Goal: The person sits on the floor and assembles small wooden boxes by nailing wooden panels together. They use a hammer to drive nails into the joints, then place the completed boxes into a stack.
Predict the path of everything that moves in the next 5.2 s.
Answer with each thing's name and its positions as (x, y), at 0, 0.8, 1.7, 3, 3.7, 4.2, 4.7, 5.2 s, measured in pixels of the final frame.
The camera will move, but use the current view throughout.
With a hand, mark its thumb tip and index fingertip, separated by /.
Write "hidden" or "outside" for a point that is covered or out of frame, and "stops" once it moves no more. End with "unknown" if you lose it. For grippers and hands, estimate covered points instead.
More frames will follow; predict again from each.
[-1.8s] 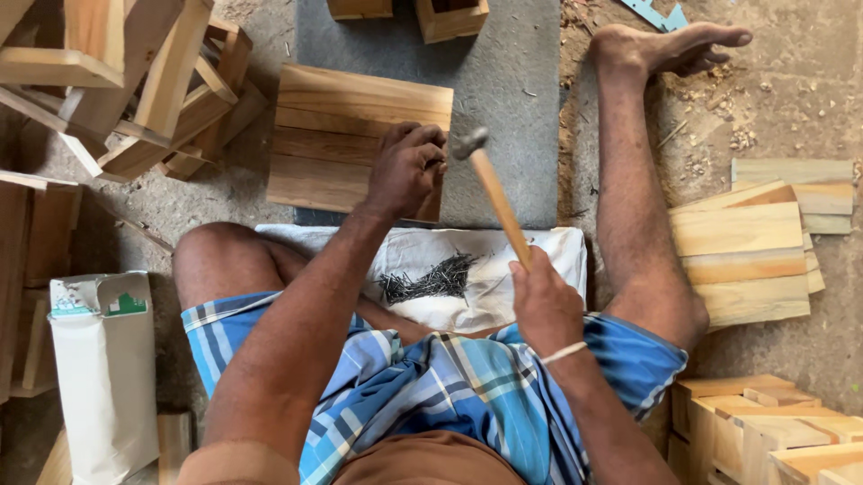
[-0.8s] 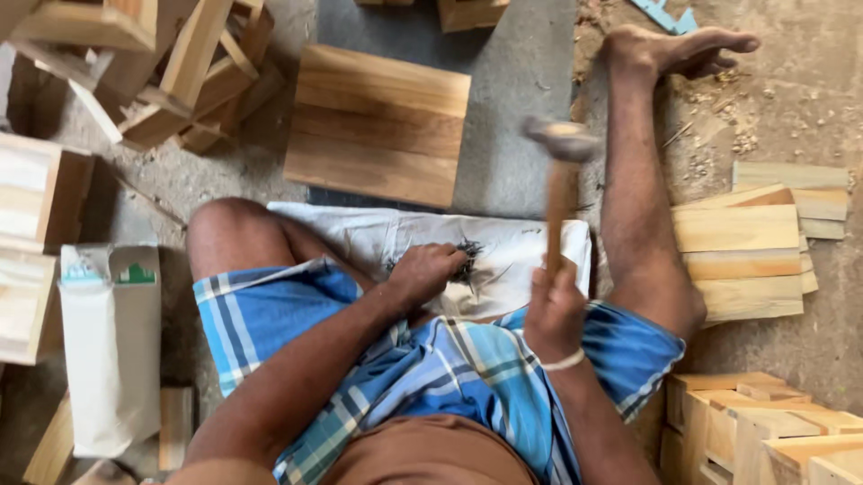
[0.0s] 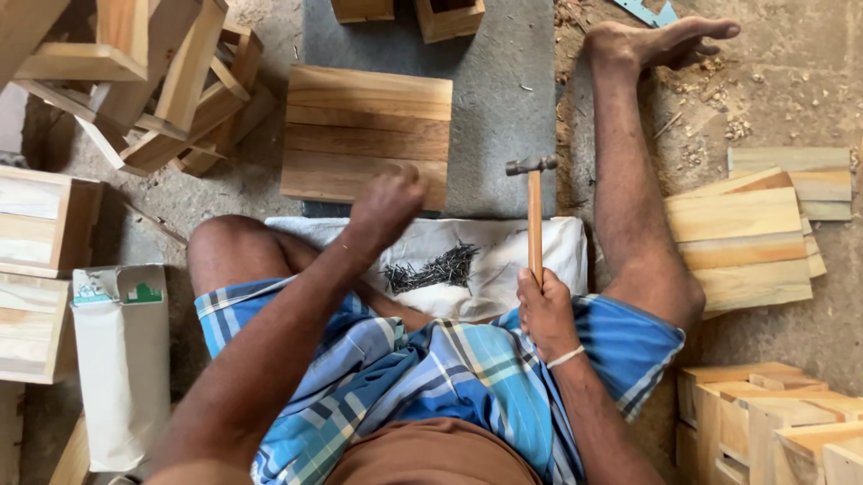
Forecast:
hammer with wooden handle: (534, 220) (619, 196) (513, 213) (497, 215) (504, 238) (502, 236) (492, 223) (424, 216)
wooden box with slatted bottom: (367, 137) (368, 139) (378, 143) (385, 119) (385, 107) stops
left hand: (414, 191)/(420, 184) (436, 177)/(440, 156) (351, 90)/(333, 57) (357, 148)/(316, 130) (437, 270)/(441, 264) (424, 253)/(424, 234) (348, 182)/(347, 156) (360, 187)/(354, 172)
right hand: (523, 272)/(524, 290) (576, 300)/(569, 302) (517, 277)/(529, 283) (504, 253)/(499, 269) (505, 277)/(496, 280) (501, 275)/(492, 279) (500, 281)/(487, 284) (453, 267)/(466, 251)

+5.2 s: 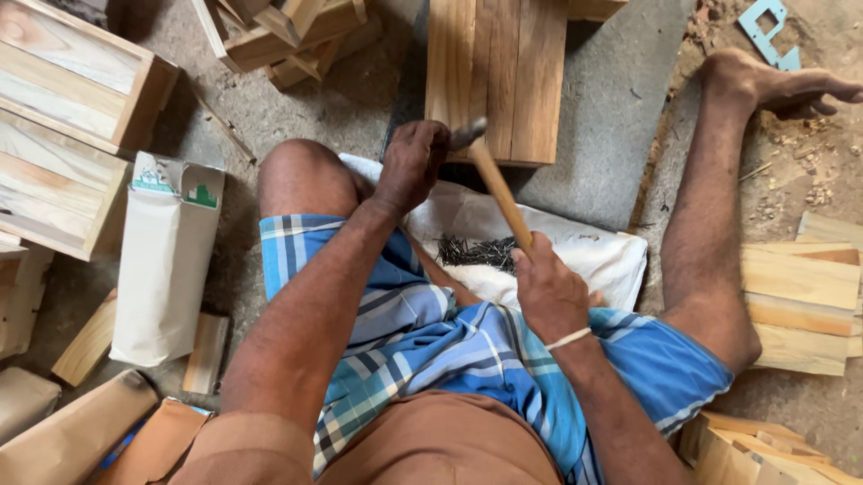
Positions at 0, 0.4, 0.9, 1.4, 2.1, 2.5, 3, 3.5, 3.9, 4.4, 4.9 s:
hammer with wooden handle: (502, 197) (601, 233) (524, 197) (567, 230) (567, 234) (579, 212) (712, 332) (575, 209) (585, 210) (574, 237) (578, 237)
left hand: (442, 149)/(443, 132) (433, 164)/(431, 96) (431, 154)/(435, 103) (487, 253)/(497, 247) (433, 151)/(447, 140) (462, 148)/(470, 126) (462, 171)/(459, 121) (438, 149)/(446, 106) (480, 221)/(495, 199) (483, 221)/(504, 208) (458, 151)/(467, 145)
right hand: (517, 254)/(533, 243) (550, 276)/(561, 261) (530, 253)/(544, 249) (556, 276)/(547, 286) (556, 266)/(542, 272) (563, 269)/(562, 266) (655, 298)/(662, 272) (554, 273)/(573, 259) (569, 266)/(571, 272) (555, 269)/(551, 280) (565, 269)/(549, 274)

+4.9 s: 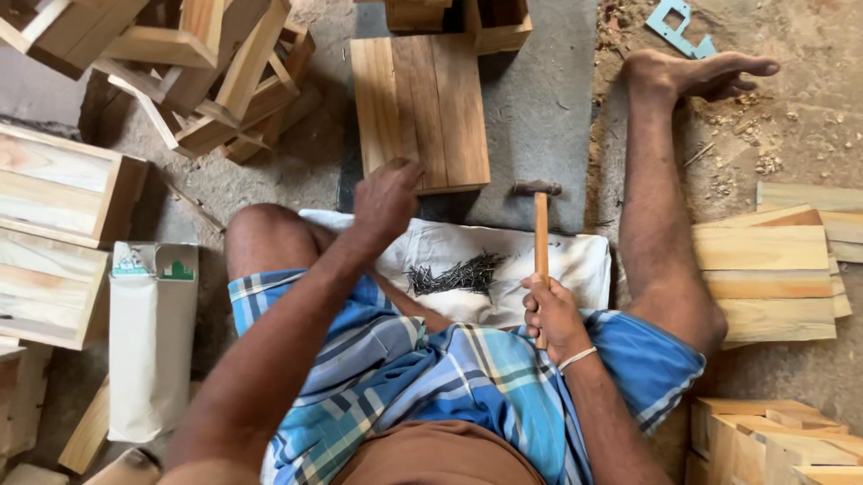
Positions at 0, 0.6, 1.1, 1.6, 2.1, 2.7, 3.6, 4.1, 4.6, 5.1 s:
hammer with wooden handle: (541, 247) (496, 225) (503, 218) (546, 223) (531, 241) (530, 243) (529, 243) (508, 232) (535, 251) (540, 254)
left hand: (409, 188)/(416, 181) (436, 187)/(436, 180) (415, 197)/(409, 150) (425, 214)/(439, 178) (459, 274)/(466, 267) (448, 276)/(464, 267) (406, 192)/(413, 180) (432, 189)/(427, 165) (414, 205)/(424, 162) (395, 180)/(384, 160)
right hand: (534, 279)/(523, 287) (515, 280)/(528, 274) (518, 279)/(532, 272) (536, 282)/(545, 289) (523, 285)/(524, 300) (517, 282)/(518, 296) (523, 279)/(513, 285) (515, 285)/(529, 276) (527, 292)/(533, 293) (523, 294)/(522, 302)

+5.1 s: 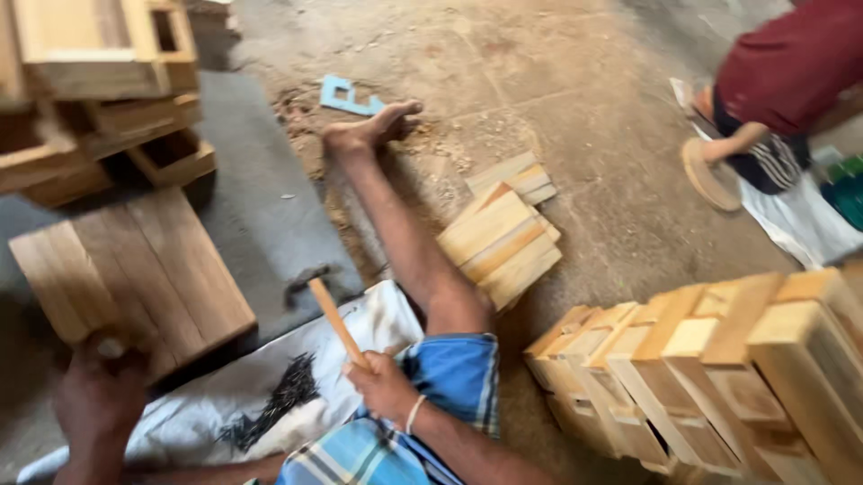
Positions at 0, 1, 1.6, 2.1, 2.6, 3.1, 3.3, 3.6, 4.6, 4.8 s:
hammer with wooden handle: (338, 325) (334, 320) (252, 332) (316, 252) (344, 276) (341, 302) (361, 300) (337, 312) (313, 324) (314, 324)
wooden box with slatted bottom: (135, 286) (179, 282) (179, 277) (175, 276) (177, 276) (177, 278) (176, 283) (113, 283) (76, 293) (76, 293)
left hand: (142, 349)/(115, 337) (283, 397)/(280, 385) (123, 353)/(110, 328) (144, 364)/(76, 334) (152, 370)/(97, 367) (267, 303)/(210, 276) (259, 329)/(237, 281) (160, 399)/(160, 364) (238, 367)/(224, 352) (182, 319)/(172, 302)
right hand: (344, 369)/(348, 376) (346, 357)/(344, 357) (283, 381)/(289, 365) (314, 369)/(305, 347) (298, 360)/(302, 342) (358, 359)/(357, 358) (366, 349)/(372, 362) (345, 349)/(353, 363) (323, 364)/(333, 373) (323, 362)/(334, 373)

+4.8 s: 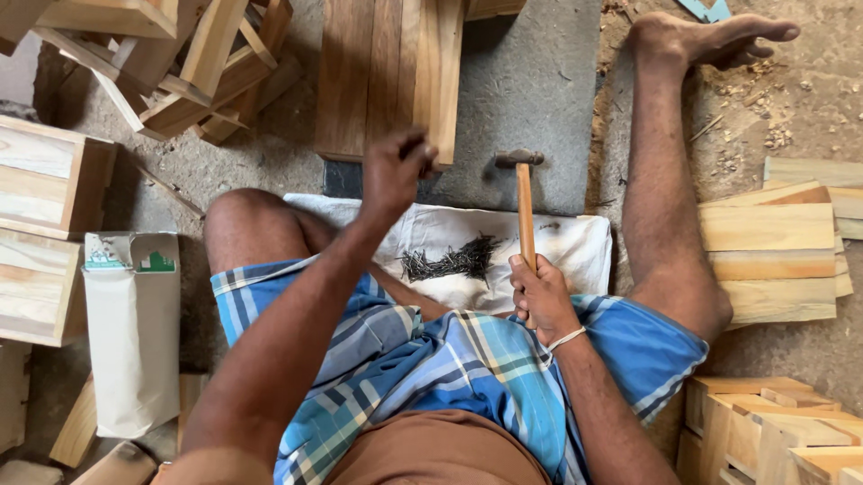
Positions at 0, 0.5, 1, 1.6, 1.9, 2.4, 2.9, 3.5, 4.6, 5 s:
hammer with wooden handle: (526, 218) (525, 219) (525, 217) (496, 179) (766, 301) (565, 173) (542, 222) (522, 219) (548, 224) (555, 229)
wooden box with slatted bottom: (391, 75) (391, 75) (391, 75) (387, 90) (384, 92) (385, 86) (386, 76) (407, 104) (436, 94) (444, 101)
left hand: (433, 148)/(430, 129) (442, 250)/(447, 232) (442, 122)/(445, 98) (447, 129)/(443, 105) (425, 118)/(421, 70) (421, 109)/(411, 59) (453, 133)/(438, 66) (451, 209)/(388, 143) (388, 121)/(363, 82) (397, 123)/(368, 69)
right hand: (514, 257)/(516, 272) (512, 260)/(513, 275) (518, 261)/(507, 267) (515, 235)/(534, 236) (563, 251)/(567, 249) (538, 227)/(553, 214) (536, 271)/(535, 291) (522, 264)/(537, 258) (537, 257)/(531, 271) (548, 265)/(545, 273)

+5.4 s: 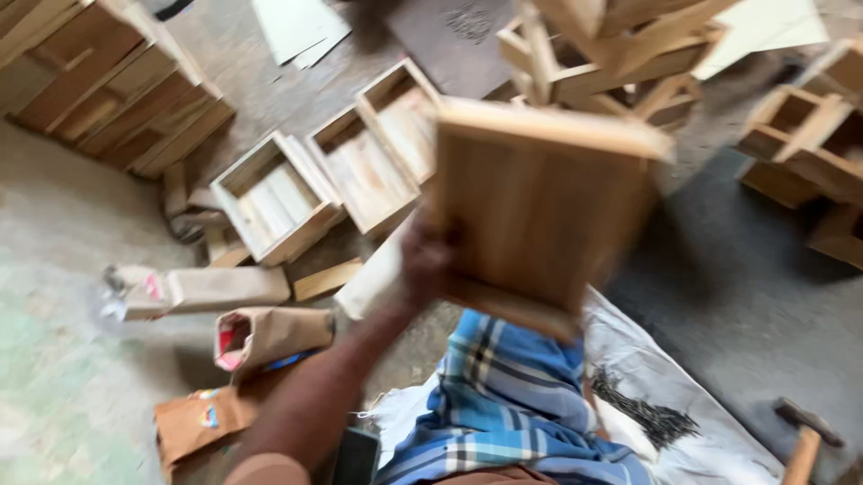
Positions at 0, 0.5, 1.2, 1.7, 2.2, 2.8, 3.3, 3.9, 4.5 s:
wooden box with slatted bottom: (539, 216) (411, 201) (268, 184) hidden hidden hidden hidden hidden hidden
open rectangular wooden frame: (627, 16) (627, 16) (627, 16) (749, 301) (717, 330) (791, 346) (754, 320) (701, 294) (678, 284)

